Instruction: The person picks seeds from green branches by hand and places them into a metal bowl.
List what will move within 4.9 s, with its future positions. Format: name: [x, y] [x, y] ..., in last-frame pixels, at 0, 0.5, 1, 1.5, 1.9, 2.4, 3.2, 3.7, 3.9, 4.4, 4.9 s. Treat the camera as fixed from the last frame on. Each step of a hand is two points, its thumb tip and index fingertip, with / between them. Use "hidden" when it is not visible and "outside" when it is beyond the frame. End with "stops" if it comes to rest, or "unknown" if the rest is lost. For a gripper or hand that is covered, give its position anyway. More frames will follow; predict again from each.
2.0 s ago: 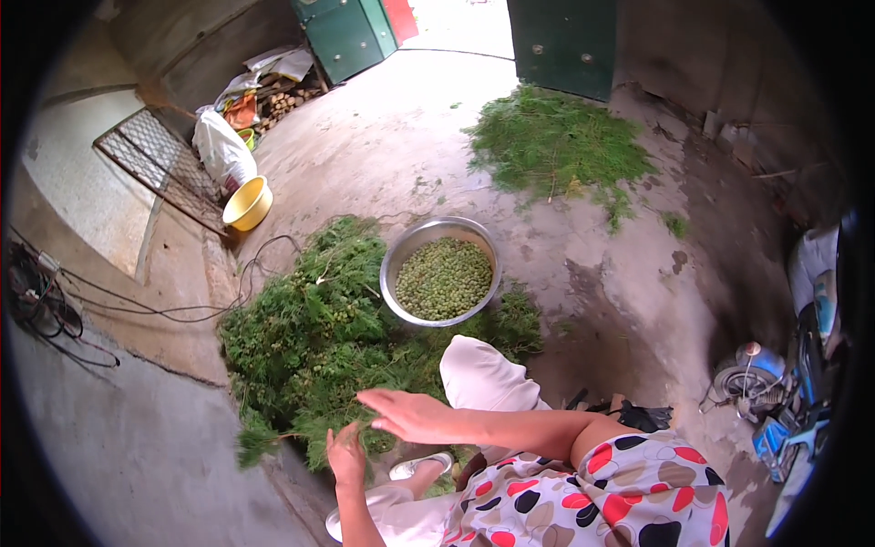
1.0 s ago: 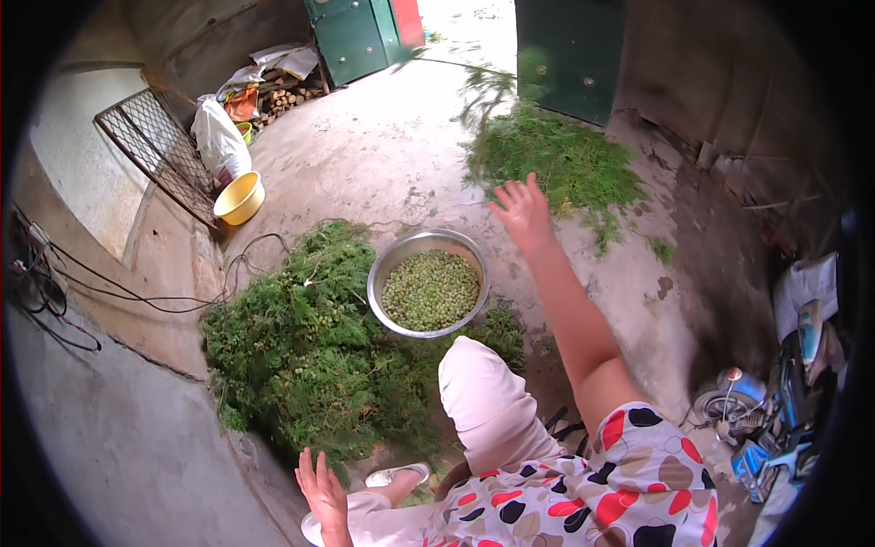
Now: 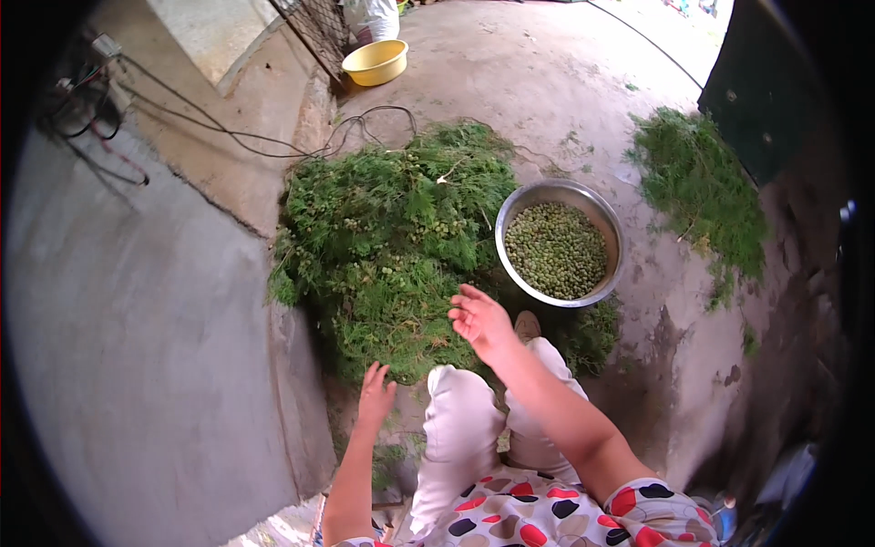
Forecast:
green branch with yellowish seed cones: hidden hidden hidden [384, 283] [338, 282] [328, 290] [484, 345] [492, 350] [494, 350] [491, 349] [473, 357]
left hand: [393, 384]/[386, 365] [408, 318]/[403, 310] [415, 288]/[419, 284] [407, 297]/[410, 293] [315, 291]/[316, 294] [306, 329]/[314, 319] outside/[409, 544] outside outside outside outside
right hand: [465, 300]/[462, 288] [411, 310]/[403, 302] [403, 318]/[392, 317] [407, 309]/[395, 307] [433, 298]/[424, 291] [426, 331]/[416, 325] [521, 317]/[521, 324] [518, 333]/[518, 340] [516, 334]/[516, 342] [509, 335]/[512, 345] [491, 339]/[494, 347]

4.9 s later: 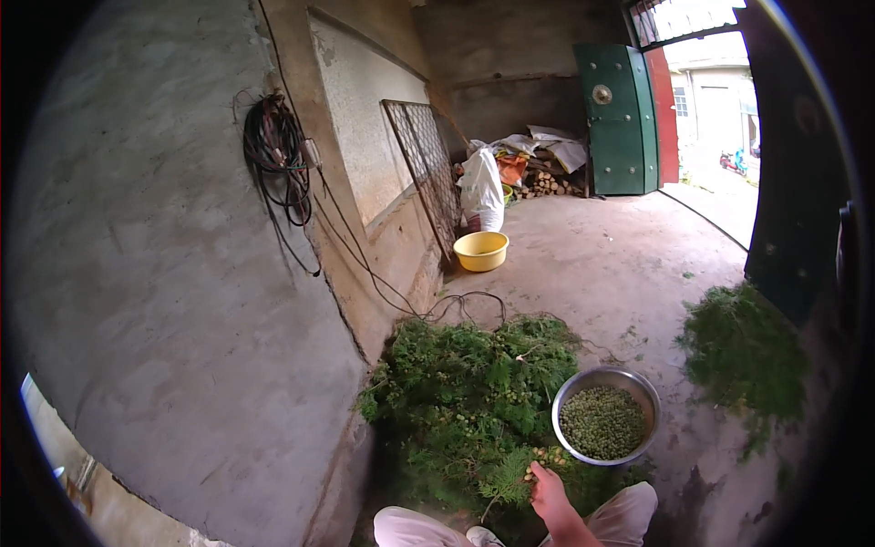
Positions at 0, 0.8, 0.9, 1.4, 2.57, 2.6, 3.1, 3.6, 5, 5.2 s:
green branch with yellowish seed cones: [518, 473] [508, 464] [506, 464] [499, 487] [497, 487] [498, 488] [489, 493] stops
left hand: [410, 514]/outside [406, 495]/[448, 534] [429, 464]/[452, 480] [492, 493]/[498, 489] [508, 502]/[506, 490] [508, 503]/[506, 491] [499, 506]/[494, 487] [503, 504]/[500, 491] [484, 501]/[488, 491] [494, 506]/[495, 492]
right hand: [535, 461]/[536, 468] [526, 460]/[519, 463] [520, 460]/[512, 466] [500, 478]/[494, 488] [517, 495]/[510, 486] [518, 494]/[511, 485] [513, 499]/[517, 483] [504, 501]/[506, 497] [502, 512]/[506, 494] [504, 514]/[509, 498]

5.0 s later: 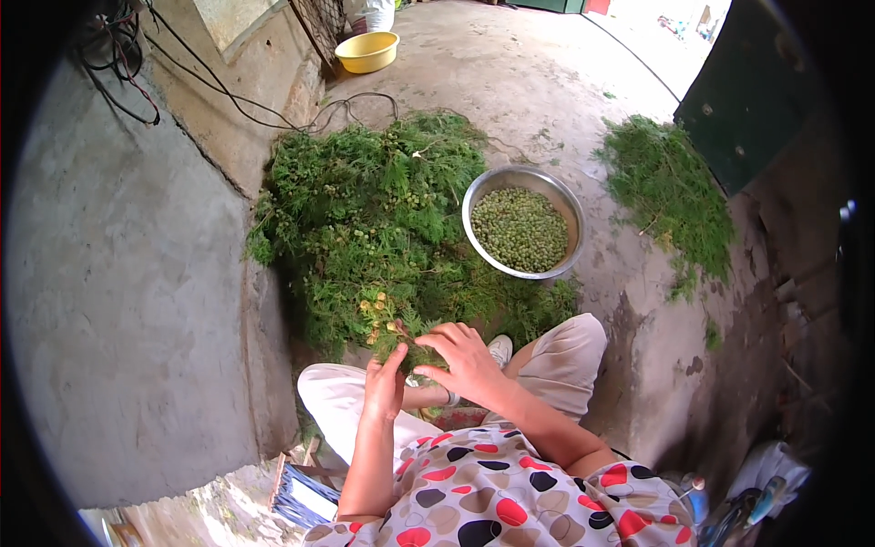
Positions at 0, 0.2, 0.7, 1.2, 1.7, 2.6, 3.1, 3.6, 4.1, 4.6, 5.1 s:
green branch with yellowish seed cones: [398, 332] [403, 331] [426, 341] [409, 346] [427, 367] [416, 358] [414, 365] [415, 364] [422, 369] stops
left hand: [402, 346]/[404, 331] [414, 354]/[412, 333] [414, 342]/[413, 335] [409, 349]/[407, 351] [425, 360]/[423, 367] [423, 351]/[422, 359] [421, 356]/[418, 356] [417, 357]/[416, 356] [427, 368]/[424, 365] [425, 363]/[426, 360] [424, 374]/[425, 370]
right hand: [426, 362]/[426, 336] [430, 362]/[430, 340] [448, 353]/[437, 341] [445, 337]/[436, 325] [434, 349]/[431, 337] [438, 345]/[435, 337] [471, 311]/[464, 309] [522, 256]/[513, 250] [428, 359]/[434, 346] [436, 361]/[438, 353] [469, 314]/[466, 316]

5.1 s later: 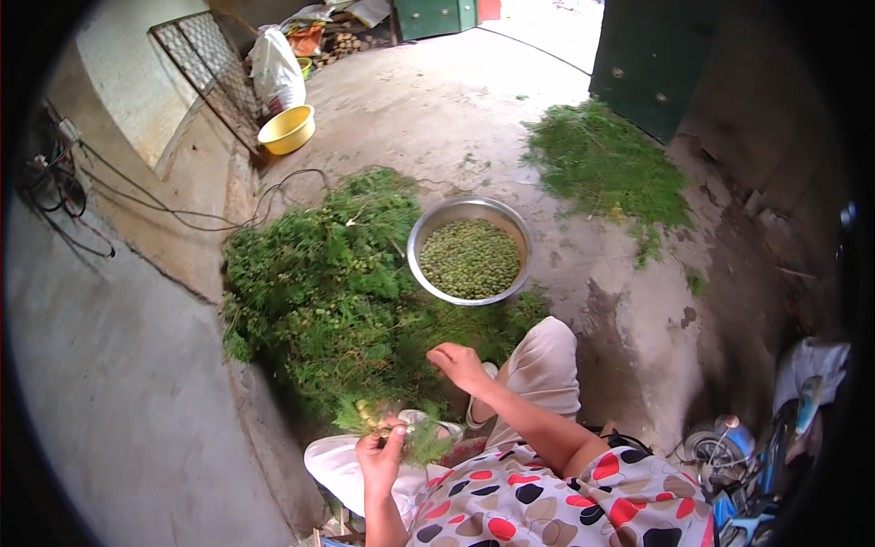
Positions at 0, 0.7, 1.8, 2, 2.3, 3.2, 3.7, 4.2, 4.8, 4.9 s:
green branch with yellowish seed cones: [394, 425] [398, 411] [400, 415] [402, 417] [394, 410] [396, 400] [398, 399] [397, 405] [405, 415] [404, 416]
left hand: [401, 425]/[401, 422] [392, 416]/[395, 410] [404, 417]/[399, 417] [402, 414]/[406, 415] [399, 414]/[401, 414] [387, 401]/[390, 401] [381, 401]/[392, 400] [397, 403]/[400, 400] [398, 410]/[401, 404] [398, 411]/[401, 405]
right hand: [431, 359]/[430, 361] [463, 278]/[445, 273] [398, 413]/[394, 395] [398, 409]/[388, 395] [400, 413]/[390, 391] [409, 385]/[402, 378] [444, 284]/[443, 257] [403, 401]/[401, 385] [400, 407]/[413, 395] [400, 408]/[411, 397]

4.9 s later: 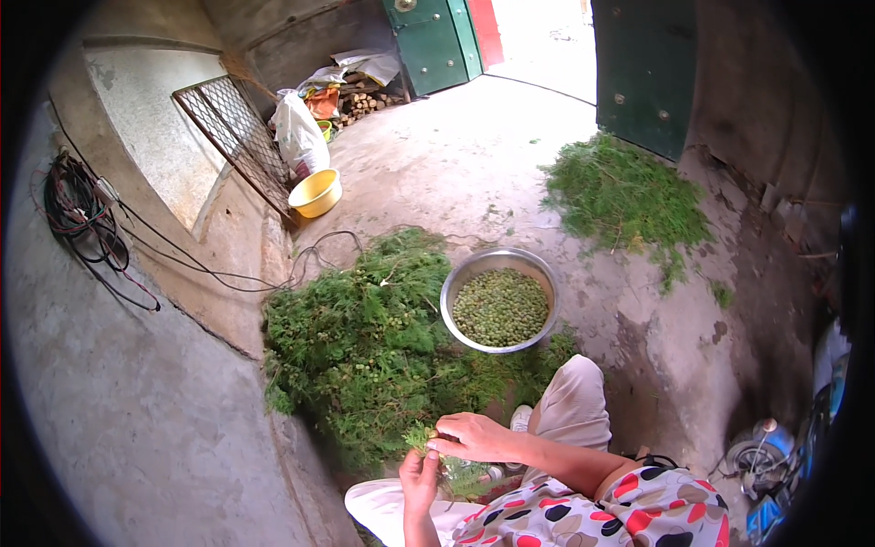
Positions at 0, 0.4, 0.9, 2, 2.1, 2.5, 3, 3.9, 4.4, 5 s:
green branch with yellowish seed cones: [439, 454] [436, 458] [432, 460] [431, 447] [427, 446] [425, 453] [427, 458] [433, 460] [436, 458] [420, 456]
left hand: [434, 451]/[436, 445] [426, 454]/[430, 447] [423, 452]/[425, 447] [416, 448]/[419, 446] [420, 446]/[423, 444] [423, 448]/[427, 444] [415, 448]/[439, 448] [402, 452]/[428, 453] [427, 448]/[445, 449] [424, 451]/[428, 448]
right hand: [435, 446]/[445, 437] [433, 448]/[437, 442] [431, 446]/[429, 441] [453, 383]/[443, 382] [435, 436]/[429, 427] [432, 452]/[427, 439] [428, 459]/[426, 446] [446, 355]/[436, 350] [431, 435]/[420, 417] [431, 452]/[425, 440]

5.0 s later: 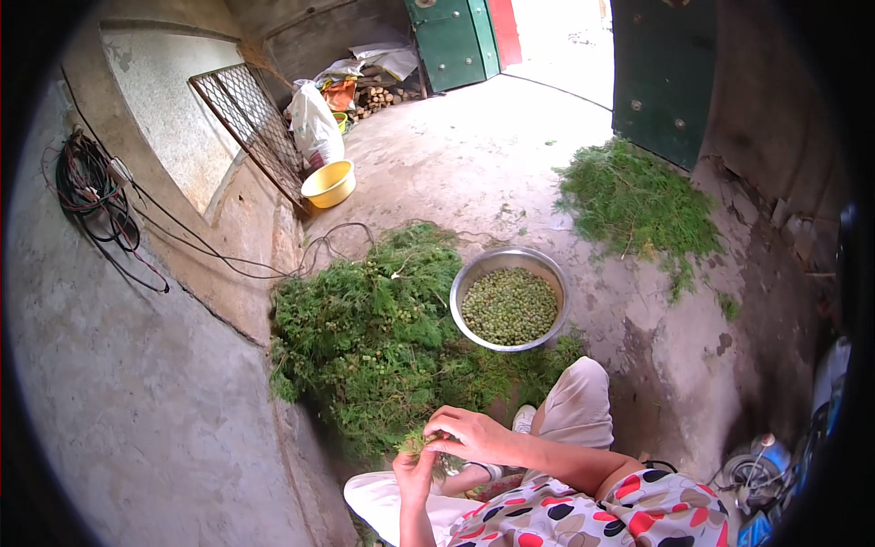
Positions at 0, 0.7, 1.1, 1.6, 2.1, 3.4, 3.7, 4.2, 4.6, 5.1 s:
green branch with yellowish seed cones: [425, 449] [433, 460] [431, 457] [437, 456] [436, 461] [438, 448] [440, 450] [439, 455] [437, 456] [416, 412]
left hand: [429, 444]/[433, 442] [429, 444]/[435, 447] [424, 439]/[426, 439] [424, 443]/[432, 450] [432, 444]/[441, 455] [438, 443]/[442, 439] [437, 446]/[447, 451] [432, 450]/[444, 459] [443, 452]/[437, 451] [441, 451]/[438, 440]
right hand: [436, 445]/[431, 432] [435, 453]/[427, 442] [434, 471]/[429, 457] [440, 416]/[431, 413] [430, 443]/[429, 440] [457, 388]/[452, 404] [437, 422]/[426, 426] [461, 329]/[462, 312] [443, 451]/[432, 442] [434, 419]/[430, 409]

